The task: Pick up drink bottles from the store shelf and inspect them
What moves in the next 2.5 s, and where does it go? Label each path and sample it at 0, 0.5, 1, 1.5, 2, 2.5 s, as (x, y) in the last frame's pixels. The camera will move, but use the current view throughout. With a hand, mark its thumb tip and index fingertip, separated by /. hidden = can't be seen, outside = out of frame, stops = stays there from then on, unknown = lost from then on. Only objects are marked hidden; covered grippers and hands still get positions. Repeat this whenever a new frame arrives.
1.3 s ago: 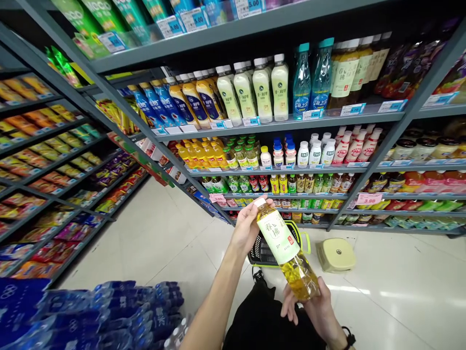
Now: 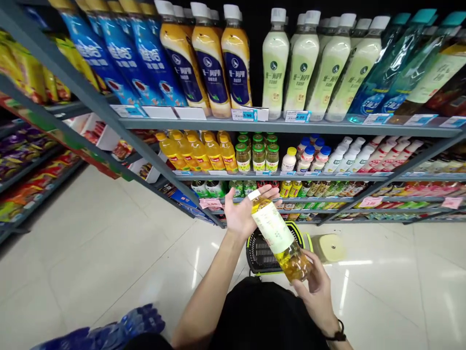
yellow tea bottle with pale green label: (279, 236) (291, 232) (287, 229) (271, 224) (281, 220) (308, 235)
left hand: (235, 186)/(267, 187) (280, 188)/(286, 185) (273, 185)/(284, 185) (262, 185)/(271, 183) (267, 182)/(280, 182) (306, 197)/(311, 202)
right hand: (293, 276)/(299, 252) (312, 259)/(281, 279) (311, 257)/(278, 268) (285, 259)/(292, 240) (285, 256)/(297, 241) (325, 257)/(296, 263)

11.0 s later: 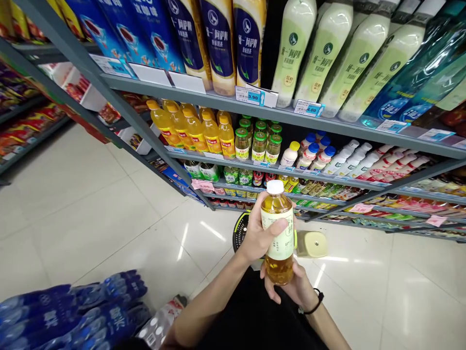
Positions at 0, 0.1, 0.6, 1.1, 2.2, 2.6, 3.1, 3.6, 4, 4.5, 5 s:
yellow tea bottle with pale green label: (278, 233) (277, 232) (269, 222) (271, 220) (267, 224) (270, 225) (267, 224) (264, 226) (268, 230) (264, 227) (261, 231)
left hand: (287, 222)/(282, 200) (288, 222)/(280, 198) (277, 203)/(269, 188) (278, 200)/(271, 186) (274, 208)/(269, 192) (276, 208)/(270, 191) (273, 209)/(268, 186) (264, 210)/(267, 190) (252, 204)/(267, 195) (238, 200)/(261, 196) (232, 201)/(267, 190)
right hand: (293, 262)/(267, 264) (289, 258)/(268, 258) (274, 268)/(266, 246) (282, 259)/(263, 253) (277, 263)/(263, 264) (279, 264)/(265, 263) (277, 266)/(265, 263) (265, 268)/(272, 253) (274, 261)/(294, 251) (270, 271)/(280, 254) (284, 264)/(254, 273)

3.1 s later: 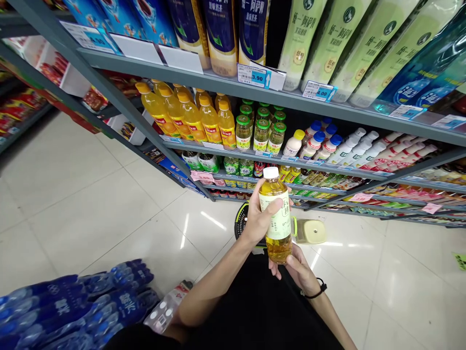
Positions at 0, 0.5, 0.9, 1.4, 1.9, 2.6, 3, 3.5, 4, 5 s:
yellow tea bottle with pale green label: (276, 216) (273, 218) (276, 221) (272, 219) (271, 222) (269, 214) (268, 223) (267, 223) (266, 222) (302, 223)
left hand: (284, 201)/(276, 176) (275, 202)/(276, 181) (262, 196)/(275, 186) (248, 192)/(270, 187) (241, 193)/(275, 181) (276, 207)/(270, 188) (266, 201)/(268, 178) (261, 195)/(268, 177) (250, 185)/(268, 181) (285, 186)/(306, 192)
right hand: (286, 256)/(273, 253) (274, 258)/(279, 243) (281, 250)/(301, 241) (278, 261)/(288, 244) (294, 254)/(263, 264) (268, 256)/(279, 227) (283, 267)/(266, 255) (284, 261)/(262, 254) (278, 263)/(267, 251) (300, 256)/(321, 235)

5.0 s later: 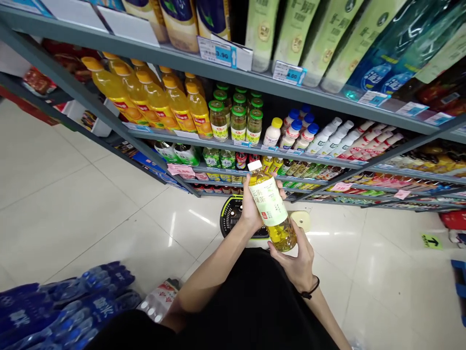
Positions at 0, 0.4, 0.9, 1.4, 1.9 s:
yellow tea bottle with pale green label: (272, 207) (314, 217) (358, 229) (382, 240) (376, 241)
left hand: (253, 171)/(275, 176) (295, 181)/(322, 186) (355, 194)/(374, 201) (375, 203)/(385, 205) (358, 196)/(373, 196)
right hand: (272, 241)/(291, 218) (313, 247)/(332, 236) (347, 259)/(359, 244) (381, 254)/(372, 273) (395, 271)/(364, 269)

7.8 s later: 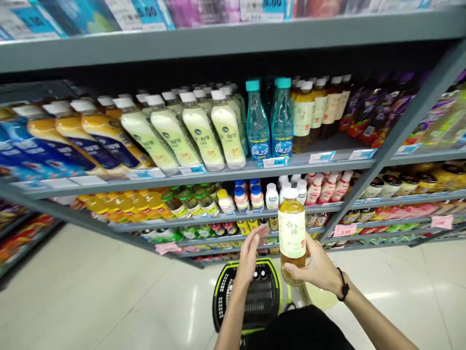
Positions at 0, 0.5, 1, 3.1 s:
yellow tea bottle with pale green label: (292, 236) (266, 269) (269, 265) (258, 274)
left hand: (260, 237)/(265, 232) (252, 252)/(259, 228) (257, 256)/(255, 227) (237, 241)/(237, 242)
right hand: (286, 264)/(286, 239) (282, 309)/(267, 289) (282, 287)/(287, 261) (293, 288)/(270, 299)

